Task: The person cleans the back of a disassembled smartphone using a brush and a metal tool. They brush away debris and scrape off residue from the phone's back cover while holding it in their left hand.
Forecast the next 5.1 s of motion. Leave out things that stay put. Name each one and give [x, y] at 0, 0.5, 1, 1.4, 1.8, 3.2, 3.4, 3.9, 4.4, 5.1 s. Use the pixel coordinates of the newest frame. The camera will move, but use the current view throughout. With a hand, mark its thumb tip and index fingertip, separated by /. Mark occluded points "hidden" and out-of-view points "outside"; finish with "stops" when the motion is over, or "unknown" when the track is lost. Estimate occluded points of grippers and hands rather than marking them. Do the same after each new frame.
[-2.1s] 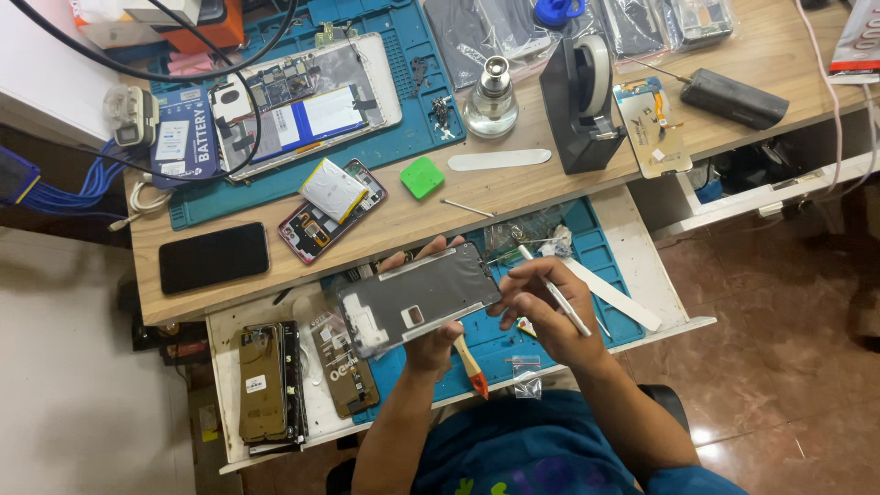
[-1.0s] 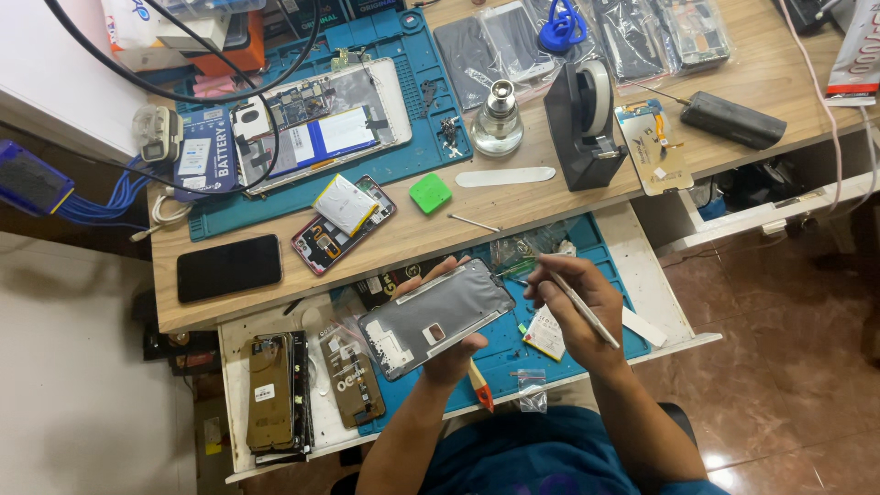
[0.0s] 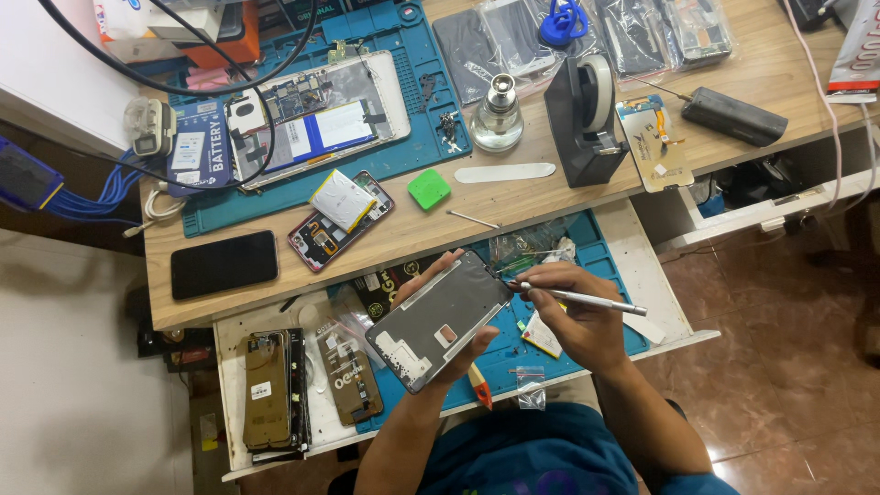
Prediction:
silver metal scraping tool: [577, 297] [566, 307] [568, 306] [567, 311] [570, 317] [577, 317] [573, 315] [570, 330] [554, 328] [557, 336]
right hand: [529, 299]/[530, 289] [520, 298]/[520, 296] [523, 297]/[521, 297] [523, 302]/[519, 303] [527, 308]/[528, 315] [529, 306]/[530, 308] [525, 302]/[523, 303] stops

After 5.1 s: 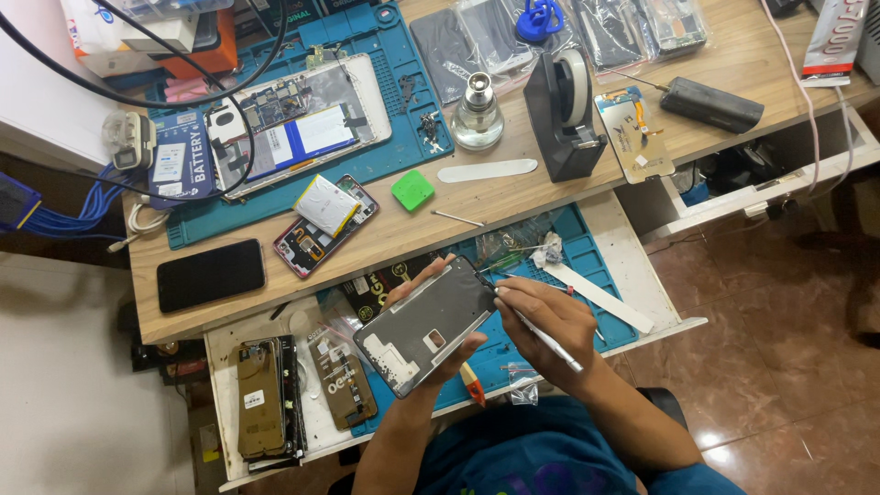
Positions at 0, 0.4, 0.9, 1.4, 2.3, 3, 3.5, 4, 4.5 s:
gray smartphone frame: [425, 325] [425, 327] [426, 328] [429, 328] [430, 329] [431, 329] [430, 330] [434, 331] [442, 339]
silver metal scraping tool: [538, 331] [534, 342] [532, 339] [531, 329] [537, 330] [536, 312] [557, 324] [560, 330] [571, 315]
left hand: [501, 344]/[434, 282] [500, 347]/[433, 283] [502, 346]/[436, 283] [502, 351]/[432, 290] [500, 350]/[441, 286] [499, 350]/[438, 286] [497, 349]/[432, 291] [497, 350]/[427, 292] [500, 354]/[420, 311]
right hand: [499, 305]/[496, 303] [497, 313]/[495, 312] [496, 310]/[492, 306] [496, 305]/[494, 303] [501, 307]/[496, 306] [494, 292]/[492, 292] [513, 311]/[510, 315] [518, 321]/[516, 322] [523, 314]/[522, 315]

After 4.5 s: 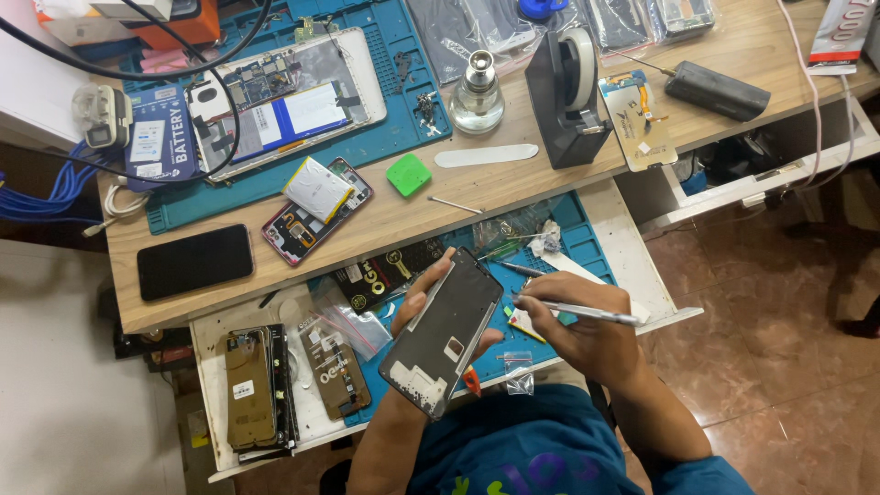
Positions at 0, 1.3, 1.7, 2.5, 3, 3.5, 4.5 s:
gray smartphone frame: [441, 331] [425, 325] [425, 324] [427, 324] [428, 326] [436, 328] [404, 302]
silver metal scraping tool: [576, 308] [566, 334] [560, 332] [556, 337] [555, 333] [562, 329] [572, 285]
left hand: [501, 347]/[420, 303] [511, 345]/[435, 291] [510, 345]/[436, 289] [507, 345]/[437, 287] [505, 345]/[438, 285] [505, 344]/[441, 283] [434, 339]/[385, 259]
right hand: [526, 307]/[525, 307] [517, 313]/[518, 304] [515, 307]/[512, 300] [513, 312]/[510, 307] [511, 309]/[507, 303] [517, 305]/[518, 307] [555, 275]/[537, 248]

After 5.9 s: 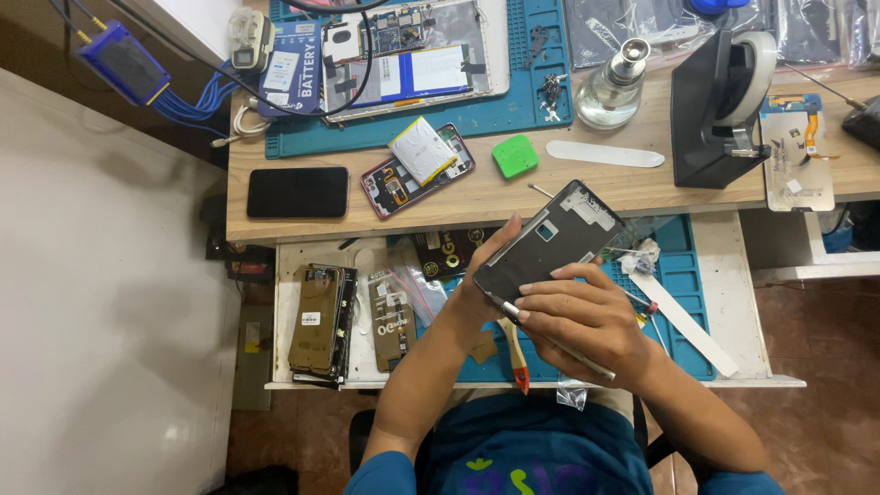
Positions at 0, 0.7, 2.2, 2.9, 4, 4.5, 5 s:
silver metal scraping tool: [550, 338] [552, 344] [560, 344] [560, 344] [558, 341] [572, 321] [561, 311]
left hand: [518, 208]/[586, 247] [524, 203]/[589, 256] [527, 215]/[578, 268] [532, 209]/[583, 269] [525, 214]/[578, 260] [511, 205]/[587, 244] [508, 207]/[590, 239]
right hand: [529, 334]/[516, 332] [530, 338]/[517, 339] [537, 340]/[524, 338] [539, 347]/[523, 336] [535, 340]/[522, 335] [544, 311]/[535, 303] [532, 302]/[525, 297]

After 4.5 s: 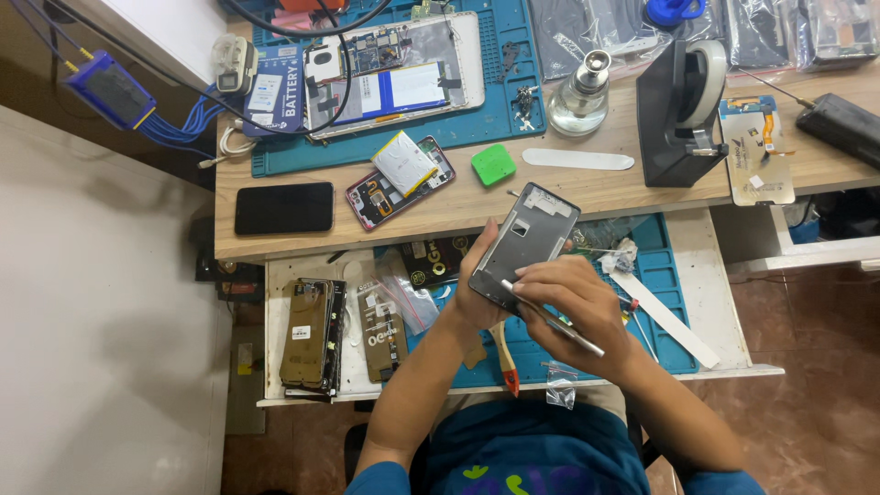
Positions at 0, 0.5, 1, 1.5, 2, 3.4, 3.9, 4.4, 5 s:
silver metal scraping tool: [550, 318] [539, 309] [537, 320] [545, 315] [544, 313] [543, 320] [538, 340] stops
left hand: [488, 210]/[562, 243] [486, 212]/[564, 238] [493, 210]/[564, 244] [498, 214]/[569, 245] [495, 214]/[569, 244] [501, 211]/[549, 260] [504, 219]/[562, 260] [495, 224]/[560, 272] [505, 210]/[561, 263]
right hand: [524, 309]/[514, 303] [512, 302]/[505, 297] [510, 315]/[502, 311] [519, 309]/[510, 307] [519, 309]/[507, 304] [520, 310]/[511, 308] [517, 330]/[506, 328] [517, 332]/[510, 335] [515, 332]/[511, 335]

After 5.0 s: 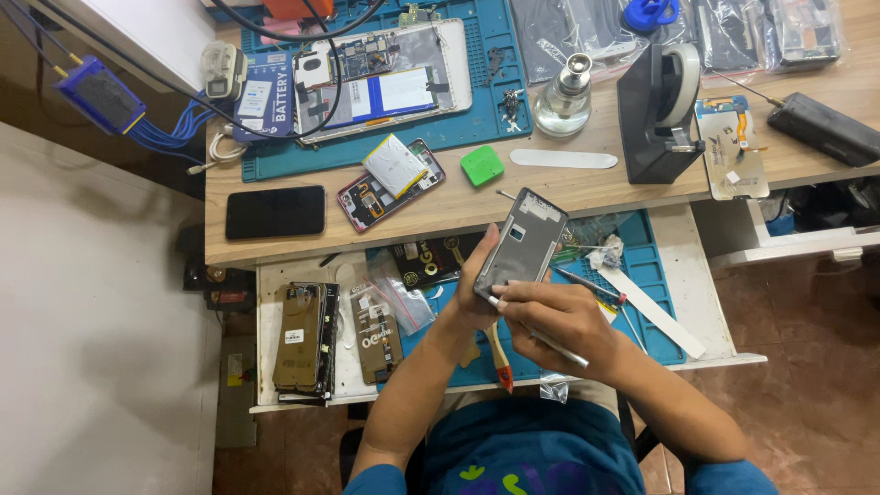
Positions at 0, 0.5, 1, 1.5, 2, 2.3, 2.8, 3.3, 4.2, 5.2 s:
gray smartphone frame: [520, 252] [535, 272] [519, 251] [465, 299] [469, 295] [472, 297] [479, 303] [477, 300] [477, 302] [487, 305]
silver metal scraping tool: [536, 331] [554, 315] [605, 293] [626, 327] [618, 332] [622, 332] [617, 328] [599, 330] [597, 340] [601, 345]
left hand: [494, 206]/[550, 257] [518, 239]/[520, 303] [487, 229]/[550, 272] [510, 343]/[457, 259] [511, 333]/[460, 262] [520, 335]/[463, 262] [532, 332]/[466, 269] [532, 326]/[466, 263] [531, 331]/[470, 266] [538, 331]/[484, 269]
right hand: [507, 325]/[503, 328] [530, 323]/[520, 327] [572, 294]/[556, 287] [586, 312]/[587, 300] [572, 306]/[575, 295] [578, 300]/[579, 295] [574, 297]/[571, 297] [559, 297]/[554, 295] [563, 309]/[553, 303] [571, 307]/[560, 306]

